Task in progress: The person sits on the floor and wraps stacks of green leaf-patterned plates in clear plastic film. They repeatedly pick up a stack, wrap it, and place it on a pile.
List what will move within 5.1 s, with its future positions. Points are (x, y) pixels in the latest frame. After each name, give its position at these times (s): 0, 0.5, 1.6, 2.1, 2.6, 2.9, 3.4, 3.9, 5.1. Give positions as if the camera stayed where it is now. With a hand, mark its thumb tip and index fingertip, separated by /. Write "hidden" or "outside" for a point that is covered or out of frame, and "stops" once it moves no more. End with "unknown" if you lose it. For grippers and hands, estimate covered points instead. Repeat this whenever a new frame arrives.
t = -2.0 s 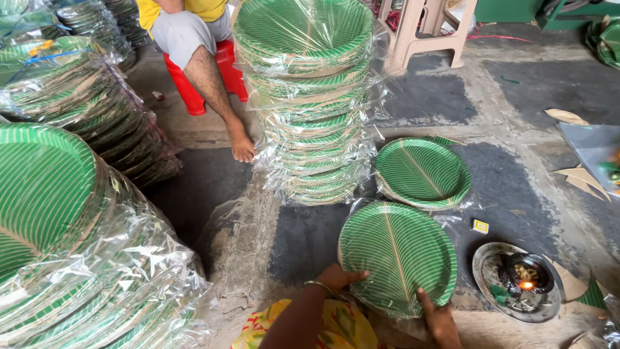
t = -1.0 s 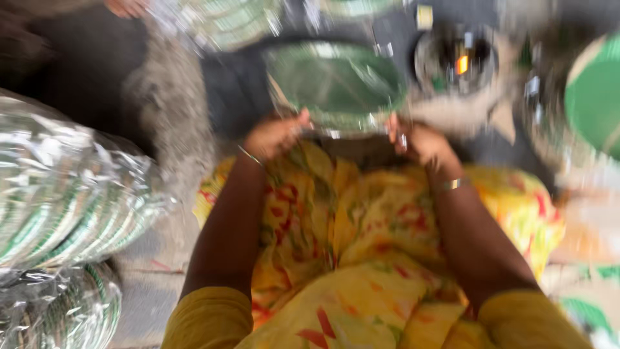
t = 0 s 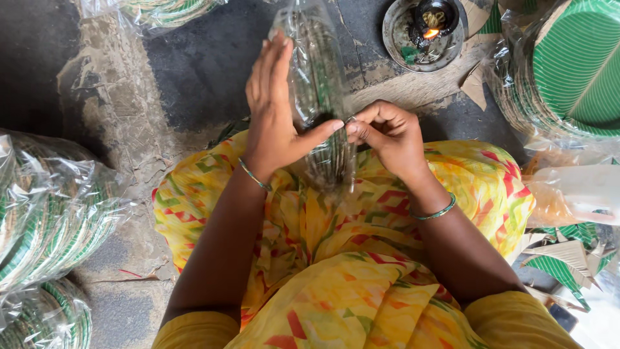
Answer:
left hand: (337, 121)/(283, 46) (337, 120)/(281, 45) (323, 114)/(278, 49) (319, 111)/(273, 50) (316, 110)/(272, 52) (315, 108)/(271, 54) (314, 109)/(269, 54) (315, 112)/(271, 51) (308, 112)/(273, 56)
right hand: (353, 126)/(355, 123) (349, 137)/(359, 112) (349, 131)/(343, 118) (346, 135)/(342, 122) (339, 134)/(340, 118) (339, 135)/(341, 120) (345, 130)/(343, 121) (340, 131)/(343, 115) (329, 143)/(339, 117)

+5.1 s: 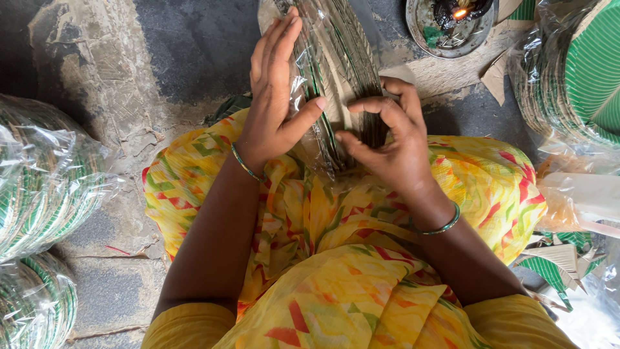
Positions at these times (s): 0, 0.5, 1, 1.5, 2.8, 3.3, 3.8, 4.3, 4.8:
plastic-wrapped stack of green leaf plates: (331, 80) (340, 88) (342, 88) (345, 88) (332, 73) (323, 93) (318, 95) (326, 99) (296, 100)
left hand: (322, 98)/(292, 31) (340, 120)/(323, 52) (353, 130)/(329, 51) (353, 140)/(330, 55) (323, 117)/(322, 91) (298, 71)/(266, 8) (279, 80)/(260, 30) (303, 91)/(273, 42) (335, 107)/(251, 44)
right hand: (343, 135)/(357, 109) (349, 105)/(375, 111) (362, 104)/(361, 92) (353, 112)/(357, 98) (342, 136)/(328, 110) (336, 149)/(345, 148) (494, 206)/(485, 201) outside (343, 137)/(337, 120)

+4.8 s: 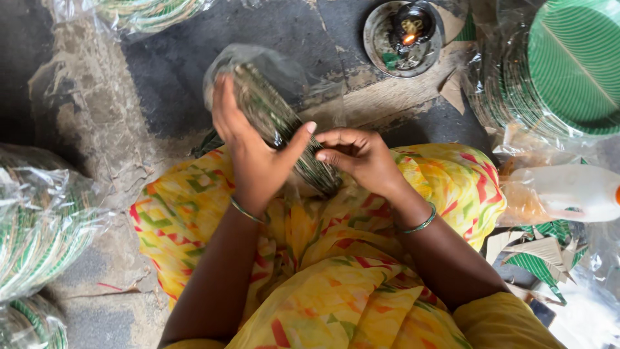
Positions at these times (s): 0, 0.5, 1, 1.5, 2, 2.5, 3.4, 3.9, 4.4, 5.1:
plastic-wrapped stack of green leaf plates: (276, 124) (285, 125) (288, 120) (290, 121) (287, 118) (288, 118) (290, 117) stops
left hand: (311, 127)/(229, 79) (308, 132)/(244, 68) unknown
right hand: (324, 153)/(318, 138) (335, 142)/(332, 123) (326, 159)/(326, 120) (340, 147)/(331, 125) (329, 155)/(327, 134) (328, 159)/(327, 138) (326, 159)/(326, 138) (328, 157)/(323, 139) (321, 169)/(323, 145) (323, 171)/(326, 145)

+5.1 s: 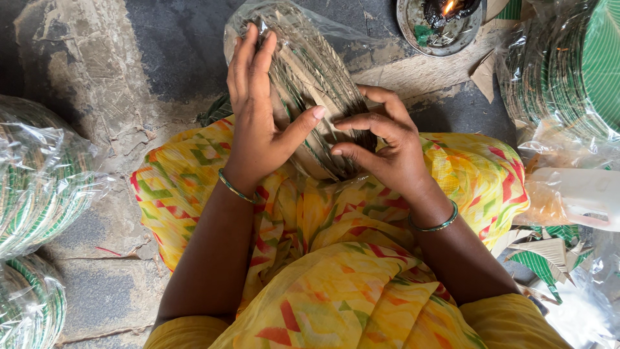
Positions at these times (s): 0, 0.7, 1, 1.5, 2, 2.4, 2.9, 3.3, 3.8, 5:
plastic-wrapped stack of green leaf plates: (305, 89) (310, 89) (307, 88) (307, 87) (308, 86) (300, 99) (284, 35) (296, 22) (304, 32) (335, 132)
left hand: (319, 111)/(270, 44) (314, 120)/(280, 47) (317, 118)/(280, 48) (324, 121)/(281, 48) (322, 121)/(268, 44) (271, 36)/(263, 6) outside (199, 96)/(180, 67) (272, 79)/(241, 73) (219, 121)/(216, 130)
right hand: (335, 155)/(341, 126) (327, 132)/(349, 120) (330, 127)/(353, 117) (334, 125)/(328, 109) (341, 122)/(327, 115) (328, 146)/(332, 115) (431, 39)/(428, 40) (379, 115)/(379, 110) (333, 79)/(358, 87) (468, 127)/(462, 105)

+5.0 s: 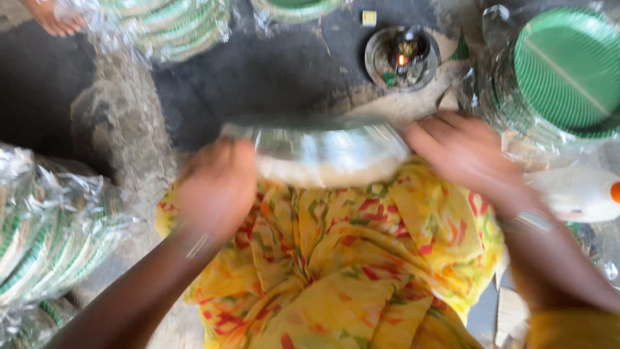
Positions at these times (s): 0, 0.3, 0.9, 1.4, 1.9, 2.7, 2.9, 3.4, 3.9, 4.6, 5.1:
plastic-wrapped stack of green leaf plates: (320, 153) (375, 146) outside (350, 128) (368, 119) (400, 114) (393, 116) (369, 117) (365, 117) (356, 98) (299, 37)
left hand: (237, 161)/(235, 167) (234, 76)/(228, 72) (240, 65)/(243, 61) (307, 63)/(299, 70) (341, 52)/(329, 59) (360, 66)/(353, 67) (349, 59)/(347, 66) (314, 120)/(302, 116) (317, 117)/(296, 110) (290, 124)/(268, 75) (309, 124)/(312, 112)
right hand: (432, 146)/(423, 130) (398, 83)/(398, 85) (382, 85)/(373, 87) (400, 94)/(398, 97) (422, 88)/(435, 88) (380, 90)/(379, 80) (365, 87)/(364, 82) (421, 86)/(418, 86) (416, 85)/(414, 88) (397, 106)/(385, 80) (394, 76)/(378, 76)

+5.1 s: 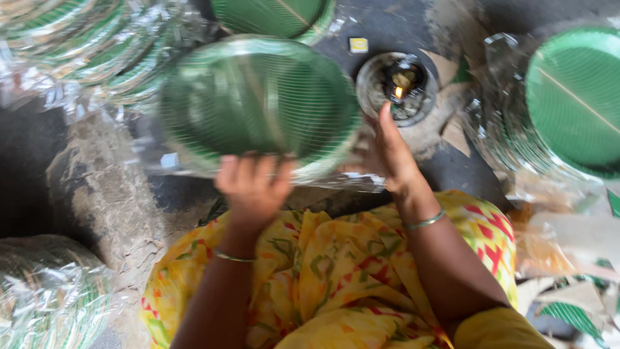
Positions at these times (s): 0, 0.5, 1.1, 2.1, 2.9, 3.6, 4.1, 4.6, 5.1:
plastic-wrapped stack of green leaf plates: (260, 109) (270, 14) (249, 11) (250, 7) (250, 7) (250, 7) (250, 7) hidden hidden
plastic-wrapped stack of green leaf plates: (579, 102) (579, 102) (579, 102) (579, 102) (447, 207) (320, 190) (275, 133) (277, 130) (266, 140)
left hand: (292, 171)/(293, 161) (287, 148)/(290, 124) (301, 155)/(291, 126) (314, 170)/(307, 142) (324, 189)/(334, 127) (211, 184)/(219, 173) (223, 186)/(217, 202) (253, 164)/(245, 175) (219, 159)/(223, 169)
right hand: (374, 110)/(359, 105) outside (289, 1)/(320, 6) (491, 57)/(532, 20) outside (410, 101)/(399, 105) (375, 162)/(370, 162) (317, 169)/(332, 170) (342, 158)/(348, 177)

